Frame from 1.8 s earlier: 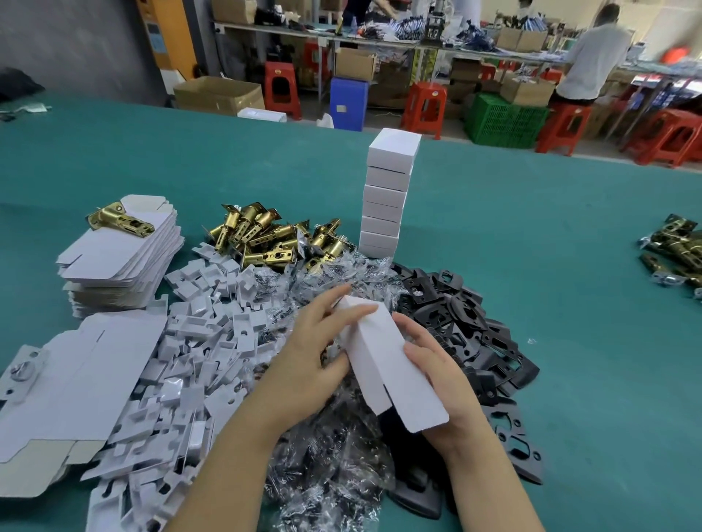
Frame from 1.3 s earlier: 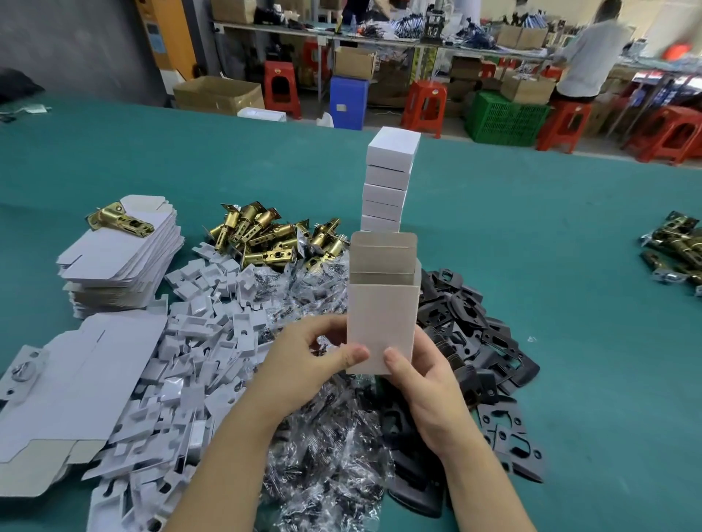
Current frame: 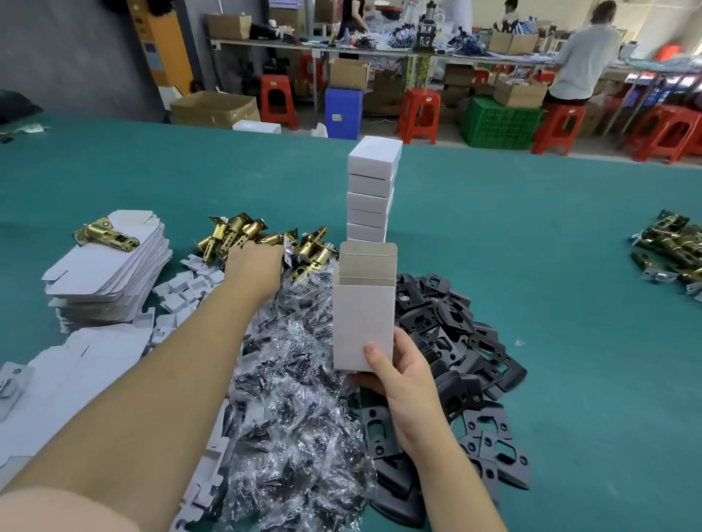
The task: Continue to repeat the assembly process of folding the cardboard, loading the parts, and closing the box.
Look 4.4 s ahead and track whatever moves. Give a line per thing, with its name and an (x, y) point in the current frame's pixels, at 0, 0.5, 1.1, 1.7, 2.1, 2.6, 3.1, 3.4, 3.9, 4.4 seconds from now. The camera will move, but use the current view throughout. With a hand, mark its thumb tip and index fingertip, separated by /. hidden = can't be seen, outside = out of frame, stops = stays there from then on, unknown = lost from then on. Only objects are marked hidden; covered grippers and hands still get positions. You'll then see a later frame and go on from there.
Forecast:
brass door latch: (282, 255) (267, 195) (359, 242) hidden hidden hidden hidden hidden hidden hidden
white plastic piece: hidden hidden hidden hidden hidden hidden hidden hidden (279, 270) (310, 264)
left hand: (258, 266)/(276, 257) (275, 193)/(268, 186) (343, 206)/(340, 196) (380, 273)/(388, 266) (307, 246)/(303, 258) (248, 333)/(242, 314) (244, 326)/(238, 311) (246, 313)/(234, 295) (303, 287)/(301, 270) (312, 269)/(324, 248)
right hand: (365, 344)/(368, 325) (363, 346)/(370, 317) (371, 341)/(369, 312) (376, 336)/(375, 306) (371, 341)/(376, 308) stops

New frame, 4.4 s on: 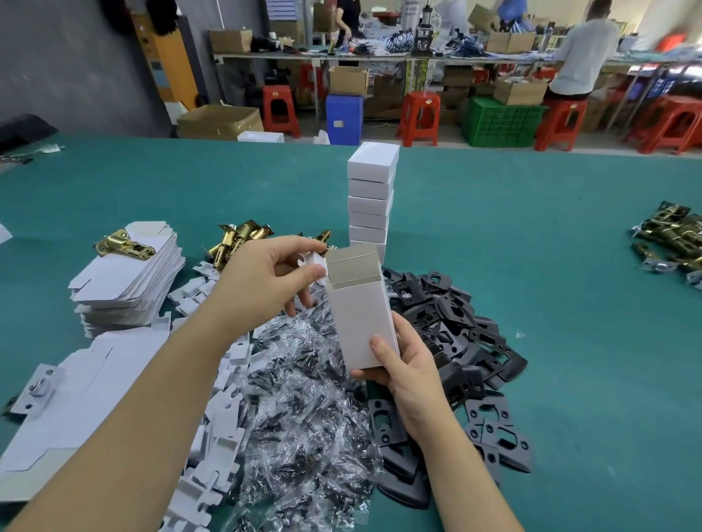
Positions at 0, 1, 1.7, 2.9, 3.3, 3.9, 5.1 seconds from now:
white cardboard box: (361, 317) (362, 318) (356, 325) (344, 302) (339, 297) (332, 289) (358, 328)
white plastic piece: (314, 264) (355, 272) hidden hidden hidden hidden hidden
left hand: (316, 269)/(327, 249) (351, 263)/(355, 261) (343, 280)/(360, 284) (441, 327)/(460, 318) unknown
right hand: (371, 335)/(375, 307) (371, 335)/(374, 306) (362, 341)/(368, 308) (363, 351)/(363, 344) unknown

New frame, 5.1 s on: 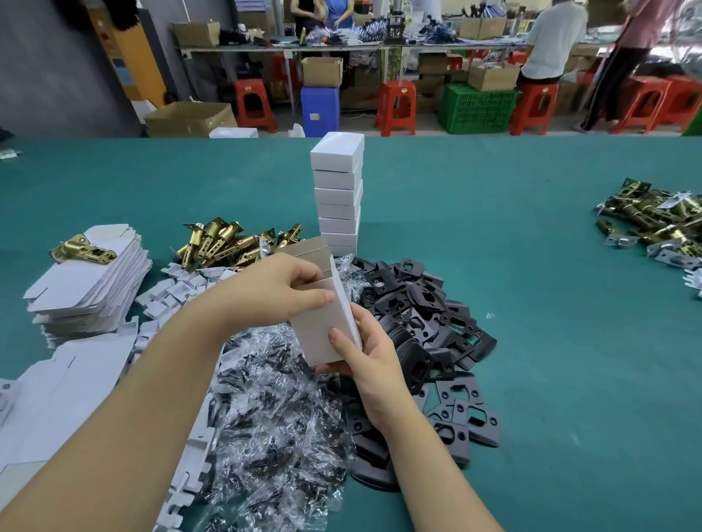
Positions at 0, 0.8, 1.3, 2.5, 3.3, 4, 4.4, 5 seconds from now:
white cardboard box: (325, 319) (348, 298) (345, 301) (339, 303) (331, 307) (334, 303) (330, 322) (326, 330)
small clear bag of screws: hidden hidden (279, 371) (267, 316) (332, 267) (330, 267) (330, 293) (325, 301)
left hand: (333, 290)/(325, 305) (298, 366)/(314, 358) (287, 362)/(283, 363) (271, 315)/(278, 315) (313, 255)/(330, 256) (311, 295)/(297, 238) (310, 318)/(299, 265) (287, 283)/(296, 264)
right hand: (329, 328)/(332, 302) (354, 319)/(357, 299) (351, 321)/(355, 300) (345, 322)/(352, 300) (339, 324)/(344, 297) (343, 319)/(351, 294) (340, 326)/(361, 281) (345, 329)/(344, 301)

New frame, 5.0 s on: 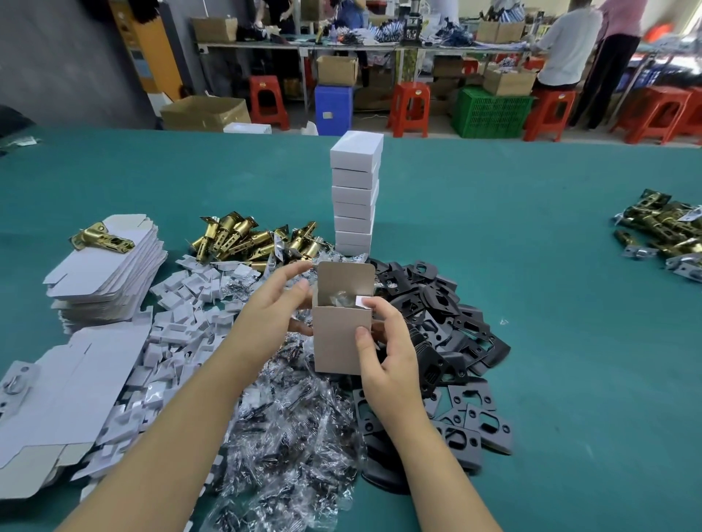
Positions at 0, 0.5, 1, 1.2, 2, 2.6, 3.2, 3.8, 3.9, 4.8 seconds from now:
white cardboard box: (342, 328) (344, 332) (345, 338) (345, 341) stops
left hand: (305, 279)/(314, 261) (324, 295)/(336, 268) (319, 310)/(342, 309) (337, 310)/(340, 316) (338, 324)/(352, 293) (347, 333)/(356, 294) (343, 304)/(358, 290) (341, 311)/(353, 297) (345, 317)/(356, 301) (333, 329)/(351, 305)
right hand: (360, 328)/(361, 301) (361, 329)/(361, 302) (368, 319)/(375, 298) (379, 319)/(371, 294) (361, 321)/(370, 291) (365, 323)/(367, 287) (364, 325)/(375, 284) (365, 321)/(370, 288) (373, 317)/(370, 289) (379, 323)/(363, 303)

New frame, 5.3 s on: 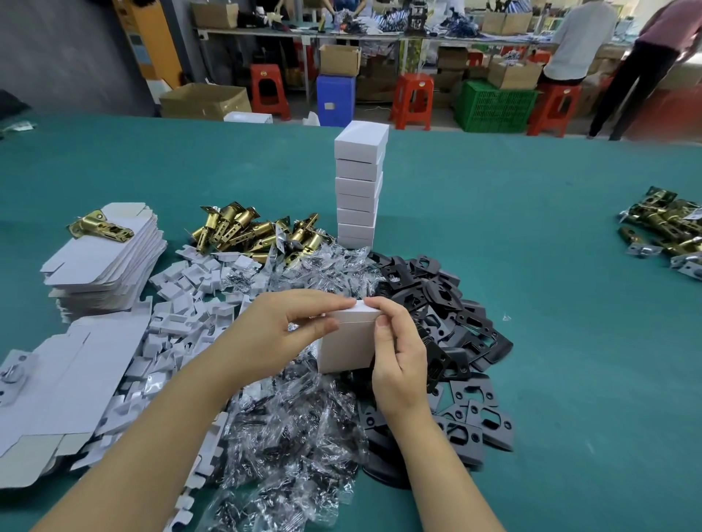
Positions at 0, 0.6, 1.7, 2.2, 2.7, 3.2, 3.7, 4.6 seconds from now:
white cardboard box: (348, 339) (346, 338) (371, 291) (407, 239) (395, 230) stops
left hand: (336, 322)/(357, 298) (333, 328)/(350, 307) (328, 309)/(355, 277) (311, 300)/(309, 279) (316, 305)/(317, 288) (317, 307)/(320, 291) (293, 267)/(307, 261) (178, 294)/(181, 302)
right hand: (383, 315)/(367, 298) (376, 318)/(365, 298) (386, 278)/(369, 275) (416, 241)/(416, 231) (415, 247)/(412, 237) (398, 234)/(395, 231) (331, 364)/(329, 362) (304, 408)/(309, 370)

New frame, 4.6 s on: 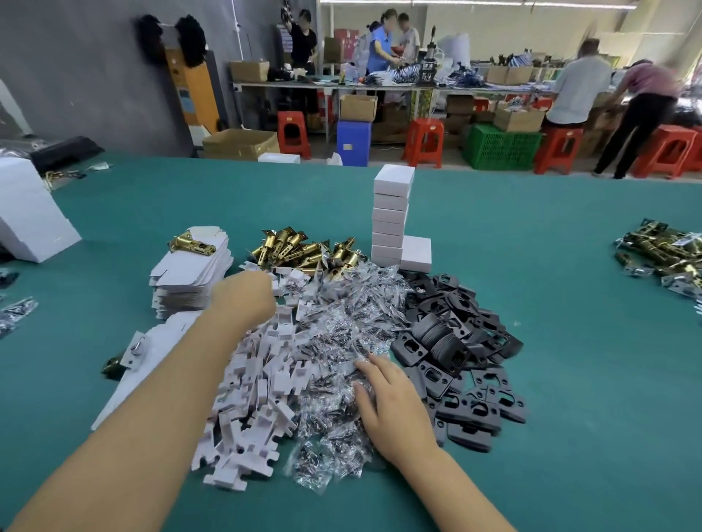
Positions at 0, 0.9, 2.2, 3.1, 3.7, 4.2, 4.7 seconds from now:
white cardboard box blank: (157, 346) (143, 357) (402, 348) (393, 353) (385, 362) (381, 372) (387, 384)
left hand: (257, 294)/(258, 300) (204, 331)/(209, 332) (397, 338)/(392, 286) (375, 317)/(379, 298) (365, 327)/(360, 304) (359, 330)/(362, 301) (367, 335)/(373, 326)
right hand: (357, 381)/(358, 356) (360, 385)/(359, 365) (426, 307)/(381, 317) (399, 331)/(390, 325) (396, 336)/(396, 299) (394, 340)/(390, 316) (404, 335)/(393, 327)

